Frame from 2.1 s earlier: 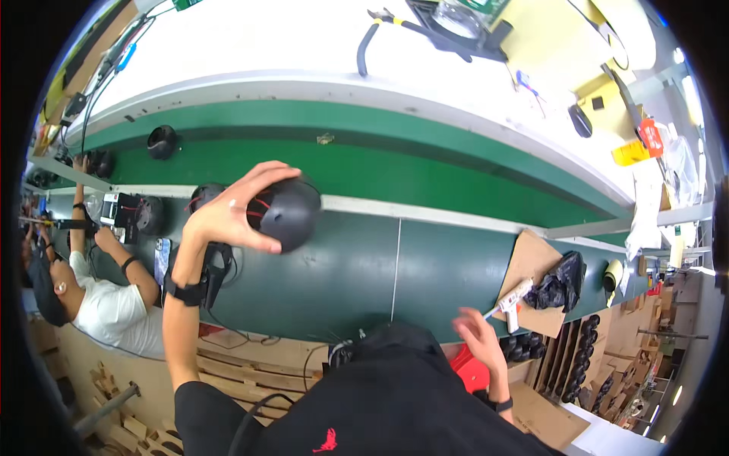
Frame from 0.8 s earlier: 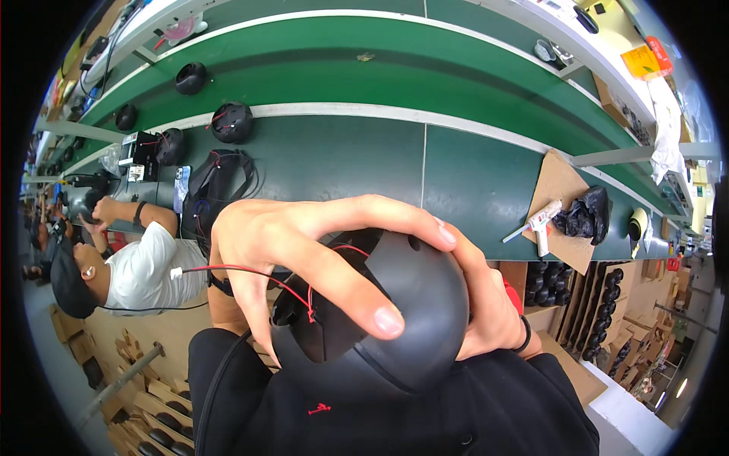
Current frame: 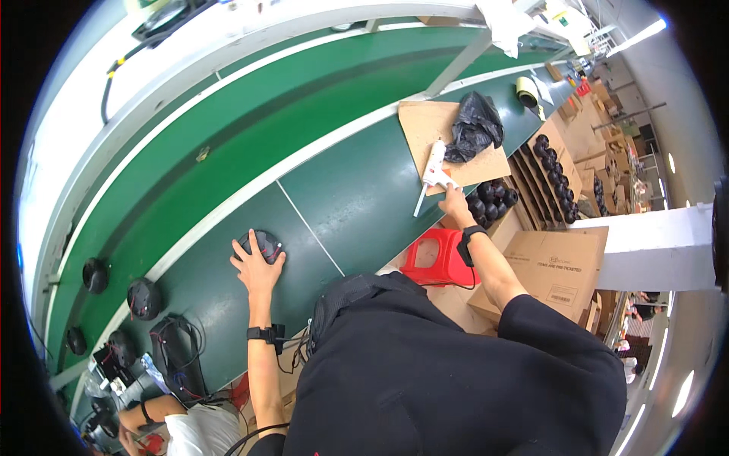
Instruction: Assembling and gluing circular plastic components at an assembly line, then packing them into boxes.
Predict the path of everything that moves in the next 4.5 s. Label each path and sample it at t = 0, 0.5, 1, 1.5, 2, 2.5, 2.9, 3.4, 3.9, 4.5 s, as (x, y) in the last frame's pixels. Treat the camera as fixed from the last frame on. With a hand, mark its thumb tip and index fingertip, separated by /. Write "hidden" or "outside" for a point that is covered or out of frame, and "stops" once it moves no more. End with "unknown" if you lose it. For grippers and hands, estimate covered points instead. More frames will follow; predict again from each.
round black plastic housing with red wires: (262, 249) (297, 247) (297, 250) (311, 255) (311, 252) (312, 251) (310, 252) (307, 253) stops
white hot glue gun: (435, 169) (438, 168) (444, 182) (368, 242) (351, 270) (350, 267) (350, 266) (352, 265) (354, 257) (340, 265)
left hand: (283, 260)/(251, 231) (295, 266)/(285, 252) (287, 255)/(283, 253) (307, 262)/(305, 261) (309, 253)/(307, 252) (310, 252)/(307, 251) (309, 260)/(307, 258) (317, 280)/(317, 277) (282, 242)/(284, 242) (298, 226)/(300, 224)
right hand: (439, 205)/(447, 182) (440, 187)/(445, 169) (442, 203)/(440, 198) (388, 253)/(375, 243) (375, 275)/(362, 261) (373, 271)/(368, 258) (374, 271)/(370, 257) (375, 268)/(373, 256) (378, 267)/(365, 250) (367, 266)/(355, 256)

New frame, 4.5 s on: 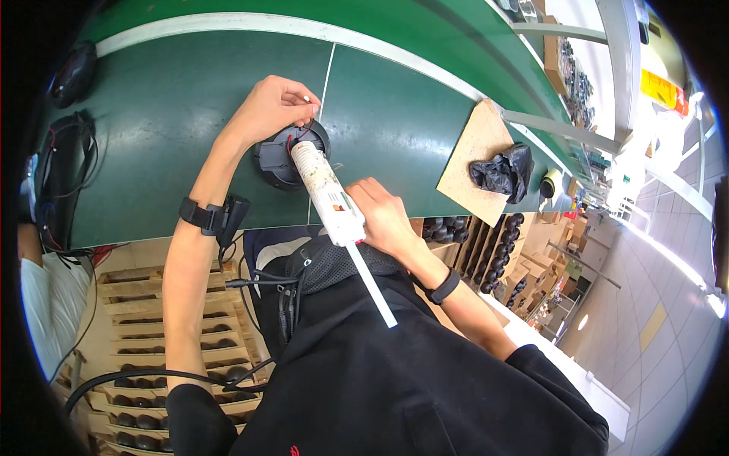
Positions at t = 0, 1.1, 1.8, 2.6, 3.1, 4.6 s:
white hot glue gun: (329, 196) (332, 193) (342, 197) (344, 202) (346, 180) (354, 196)
left hand: (315, 110)/(316, 108) (296, 117)/(299, 114) (285, 118)/(289, 108) (307, 117)/(303, 111) (272, 173)/(275, 165) (274, 170)/(275, 167)
right hand: (350, 216)/(348, 196) (346, 217)/(352, 199) (353, 225)/(353, 197) (355, 232)/(354, 203) (345, 205)/(345, 187) (361, 225)/(357, 208)

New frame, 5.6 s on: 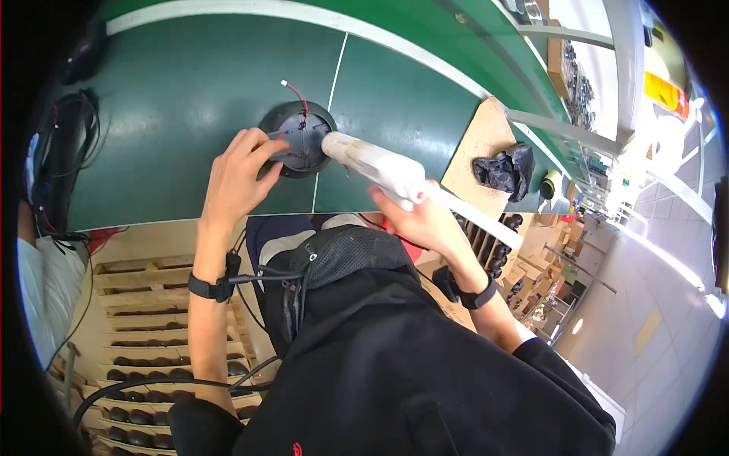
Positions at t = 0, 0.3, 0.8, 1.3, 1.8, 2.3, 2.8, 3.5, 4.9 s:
round black plastic housing with red wires: (298, 139) (307, 133) (320, 132) outside outside outside outside hidden hidden
white hot glue gun: (378, 169) (422, 176) (430, 192) (414, 98) hidden hidden (445, 123) stops
left hand: (277, 166)/(284, 147) (291, 175)/(286, 98) (299, 169)/(274, 100) outside outside outside outside outside outside
right hand: (381, 195)/(377, 184) (429, 211)/(421, 192) (444, 217)/(446, 205) (419, 133)/(425, 115) (357, 113)/(367, 96) (308, 106)/(307, 95) (445, 159)/(440, 161) outside outside

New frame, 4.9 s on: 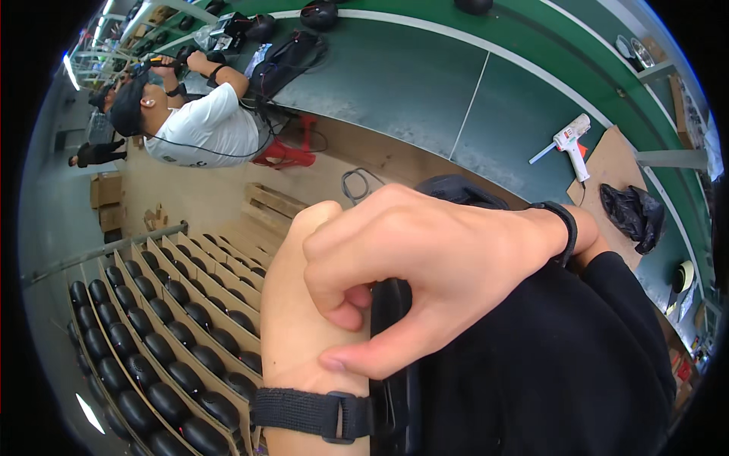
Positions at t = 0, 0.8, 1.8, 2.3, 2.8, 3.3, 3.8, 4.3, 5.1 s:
white hot glue gun: (571, 138) (571, 138) (571, 138) (571, 138) (571, 138) (571, 138) (574, 140) (599, 143) (577, 156)
round black plastic housing with red wires: (473, 5) (473, 5) (473, 5) (473, 5) (473, 5) (502, 35) (486, 83) (449, 111) (494, 139)
left hand: outside outside (634, 221)/(615, 198) (583, 227)/(577, 210) (561, 165)/(554, 162) (506, 38)/(510, 17) (486, 62)/(482, 76) (437, 87)/(441, 74) (502, 135)/(491, 131)
right hand: (348, 346)/(368, 308) (331, 306)/(333, 285) (573, 136)/(542, 113) (559, 86)/(515, 90) (559, 97)/(527, 75) (553, 190)/(573, 172) (560, 171)/(568, 155) (575, 155)/(574, 148) (551, 191)/(549, 174)

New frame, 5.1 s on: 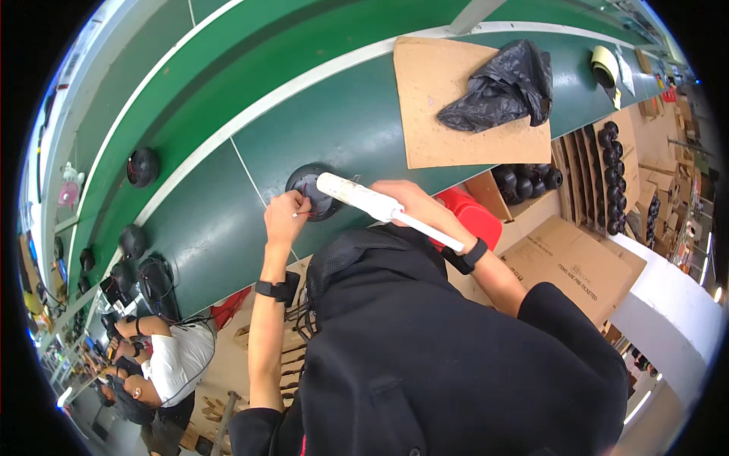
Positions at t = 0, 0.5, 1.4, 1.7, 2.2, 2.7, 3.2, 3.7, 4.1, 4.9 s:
white hot glue gun: (362, 198) (359, 218) (345, 228) (347, 229) (348, 228) (356, 223) (351, 230) (336, 230) (335, 229) (340, 224)
round black plastic housing with red wires: (314, 192) (327, 204) (319, 207) (318, 207) (319, 206) (322, 205) (313, 193) stops
left hand: (310, 199)/(300, 205) (311, 188)/(308, 187) (317, 188)/(314, 187) (313, 195)/(309, 194) (313, 207)/(310, 205) (324, 230)/(310, 184) (312, 204)/(311, 193) (312, 184)/(315, 181) (312, 186)/(315, 184) (307, 216)/(308, 212)
right hand: (383, 221)/(370, 200) (380, 230)/(380, 212) (378, 236)/(380, 223) (380, 236)/(382, 223) (380, 237)/(380, 223) (390, 240)/(380, 216) (389, 242)/(383, 223) (382, 239)/(383, 223) (385, 235)/(384, 220) (388, 233)/(387, 216)

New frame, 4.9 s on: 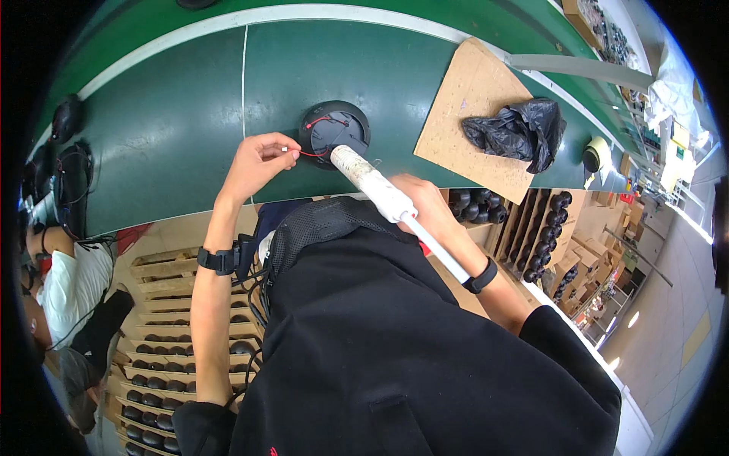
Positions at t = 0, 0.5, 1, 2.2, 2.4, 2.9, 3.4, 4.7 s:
white hot glue gun: (376, 186) (403, 165) (458, 160) (286, 178) (281, 185) (271, 178) (274, 181) (252, 176)
round black plastic housing with red wires: (335, 133) (333, 133) (371, 122) stops
round black plastic housing with red wires: outside outside outside (157, 152) (179, 153) (185, 151) (172, 157) (161, 138)
left hand: (296, 155)/(298, 152) (302, 165)/(298, 125) (223, 42)/(212, 19) (230, 131)/(235, 122) (245, 111)/(244, 107) (245, 107)/(244, 106) (228, 115)/(229, 111) (207, 104)/(213, 95)
right hand: (387, 212)/(392, 193) (408, 193)/(406, 183) (438, 190)/(437, 174) (308, 208)/(299, 179) (305, 206)/(301, 181) (307, 202)/(290, 174) (304, 205)/(297, 183) (280, 198)/(266, 171)

